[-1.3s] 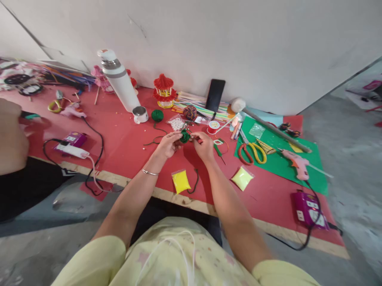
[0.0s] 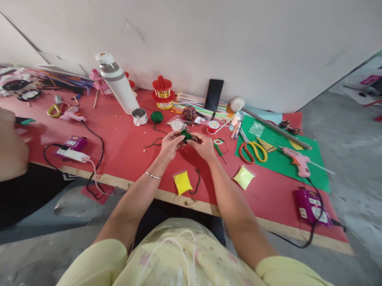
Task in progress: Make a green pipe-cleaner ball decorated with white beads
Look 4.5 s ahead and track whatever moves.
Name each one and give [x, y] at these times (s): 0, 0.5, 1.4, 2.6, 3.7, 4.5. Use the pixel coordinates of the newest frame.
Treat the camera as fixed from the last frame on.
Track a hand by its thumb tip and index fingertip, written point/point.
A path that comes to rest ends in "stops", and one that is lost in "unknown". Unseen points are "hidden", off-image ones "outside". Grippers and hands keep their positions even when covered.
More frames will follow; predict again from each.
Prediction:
right hand: [188, 141]/[188, 134] [189, 146]/[186, 140] [191, 145]/[188, 140] [196, 137]/[196, 135] [188, 141]/[188, 137] [191, 134]/[191, 135]

